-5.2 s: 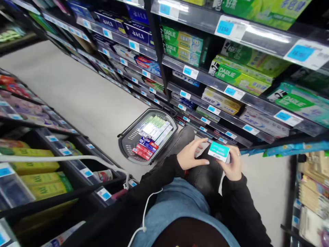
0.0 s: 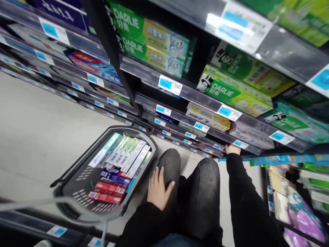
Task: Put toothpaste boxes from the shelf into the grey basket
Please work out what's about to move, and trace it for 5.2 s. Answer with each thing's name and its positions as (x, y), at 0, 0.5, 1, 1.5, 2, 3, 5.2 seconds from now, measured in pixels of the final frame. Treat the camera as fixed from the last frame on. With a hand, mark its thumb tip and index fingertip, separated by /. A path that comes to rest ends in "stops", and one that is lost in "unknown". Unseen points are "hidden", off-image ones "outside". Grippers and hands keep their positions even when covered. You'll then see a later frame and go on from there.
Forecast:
teal and white toothpaste box: hidden hidden hidden (223, 166) outside outside hidden
left hand: (169, 180)/(162, 167) (168, 180)/(160, 165) (170, 178)/(161, 165) (186, 189)/(180, 165) unknown
right hand: (226, 140)/(231, 138) (230, 136)/(229, 136) (223, 141)/(222, 138) (223, 170)/(224, 161) outside outside (200, 200)/(203, 188)

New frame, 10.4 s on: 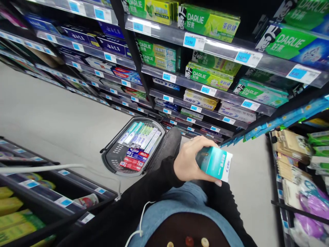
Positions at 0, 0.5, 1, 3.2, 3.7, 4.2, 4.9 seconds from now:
teal and white toothpaste box: (214, 163) (212, 162) (204, 161) (138, 135) stops
teal and white toothpaste box: hidden hidden hidden hidden hidden (215, 128) (210, 158)
left hand: (228, 191)/(217, 152) (231, 180)/(212, 152) (203, 181)/(199, 149) (140, 142)/(135, 145) (177, 142)/(170, 133) (177, 141)/(169, 133) (212, 179)/(221, 144)

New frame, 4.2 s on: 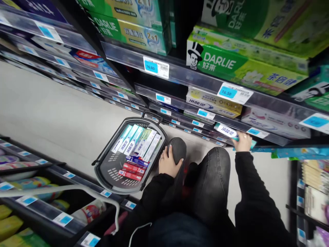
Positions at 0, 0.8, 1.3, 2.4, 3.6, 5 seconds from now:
teal and white toothpaste box: (234, 135) outside outside outside (133, 143) (139, 143)
right hand: (233, 136)/(236, 133) outside/(227, 240) outside outside (211, 177)/(214, 170) unknown

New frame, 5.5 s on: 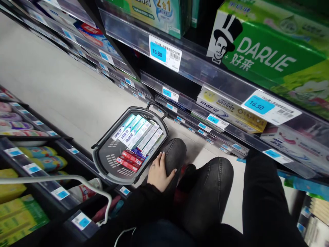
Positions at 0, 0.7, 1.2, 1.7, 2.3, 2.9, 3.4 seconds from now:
teal and white toothpaste box: hidden (247, 156) outside hidden outside outside outside

